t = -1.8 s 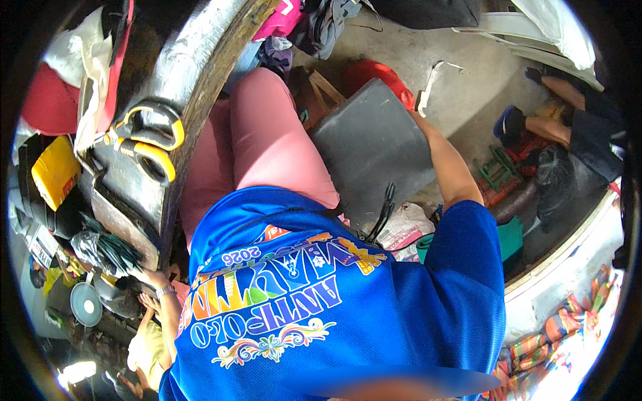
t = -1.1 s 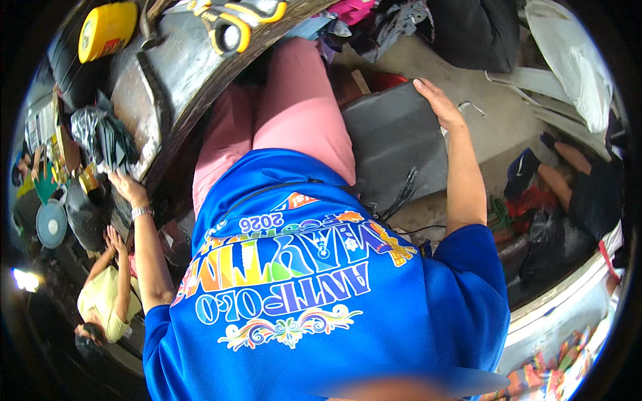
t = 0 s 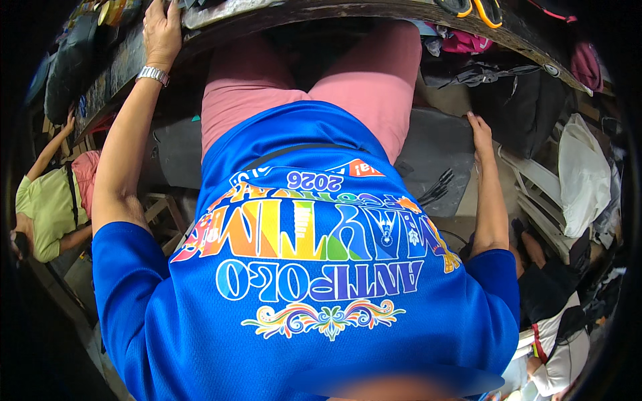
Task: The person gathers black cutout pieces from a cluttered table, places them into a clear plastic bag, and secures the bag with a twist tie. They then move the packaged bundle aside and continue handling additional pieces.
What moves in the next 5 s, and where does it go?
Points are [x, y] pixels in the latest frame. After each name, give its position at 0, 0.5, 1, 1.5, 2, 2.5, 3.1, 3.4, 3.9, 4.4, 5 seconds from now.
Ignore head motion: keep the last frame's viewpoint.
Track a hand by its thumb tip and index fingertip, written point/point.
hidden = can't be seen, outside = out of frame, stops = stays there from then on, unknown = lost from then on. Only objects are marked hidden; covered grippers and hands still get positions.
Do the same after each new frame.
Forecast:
left hand: [171, 4]/outside [187, 5]/outside [178, 111]/[157, 108] [219, 145]/[198, 147] [230, 140]/[203, 144] [234, 137]/[210, 141] [235, 139]/[212, 141] [230, 128]/[208, 133] [227, 132]/[205, 137] unknown
right hand: [468, 112]/[464, 120] [480, 118]/[476, 121] [483, 124]/[484, 125] [381, 86]/[403, 78] [261, 28]/outside [289, 22]/outside [317, 26]/outside [288, 14]/outside [256, 23]/outside [231, 37]/[188, 10] [227, 20]/outside

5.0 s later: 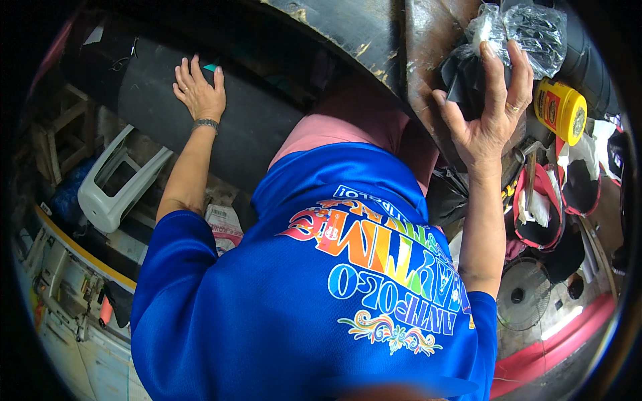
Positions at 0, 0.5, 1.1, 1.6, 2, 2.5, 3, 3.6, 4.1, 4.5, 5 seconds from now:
bundle of black cutout pieces with clear plastic bag: [503, 50] [503, 50] [503, 50] [503, 50] [503, 50] [503, 50] [503, 50] [503, 50] [503, 50] [506, 63] [211, 178]
right hand: [437, 90]/[481, 46] [447, 94]/[491, 54] [434, 100]/[481, 57] [506, 93]/[535, 89] [494, 93]/[515, 80] [467, 86]/[491, 76] [460, 72]/[502, 59] [454, 58]/[495, 48] [456, 59]/[493, 47] [461, 60]/[505, 42] [373, 109]/[417, 20]

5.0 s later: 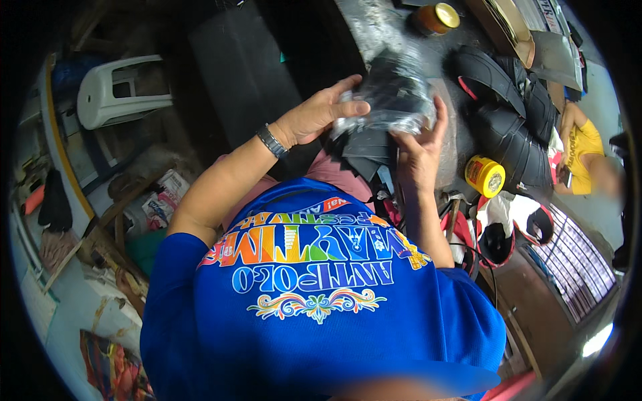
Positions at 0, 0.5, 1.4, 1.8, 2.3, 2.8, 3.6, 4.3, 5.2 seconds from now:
bundle of black cutout pieces with clear plastic bag: [381, 105] [194, 127] [103, 214] [87, 212] [52, 124] hidden hidden hidden hidden
left hand: [362, 115]/[363, 91] [205, 125]/[214, 114] [105, 220]/[108, 207] [96, 213]/[98, 197] [60, 133]/[65, 119] unknown
right hand: [392, 132]/[433, 97] [395, 92]/[410, 61] [409, 80]/[429, 70] [400, 75]/[431, 70] [281, 47]/[292, 45] [181, 85]/[190, 83] [176, 29]/[183, 32] unknown

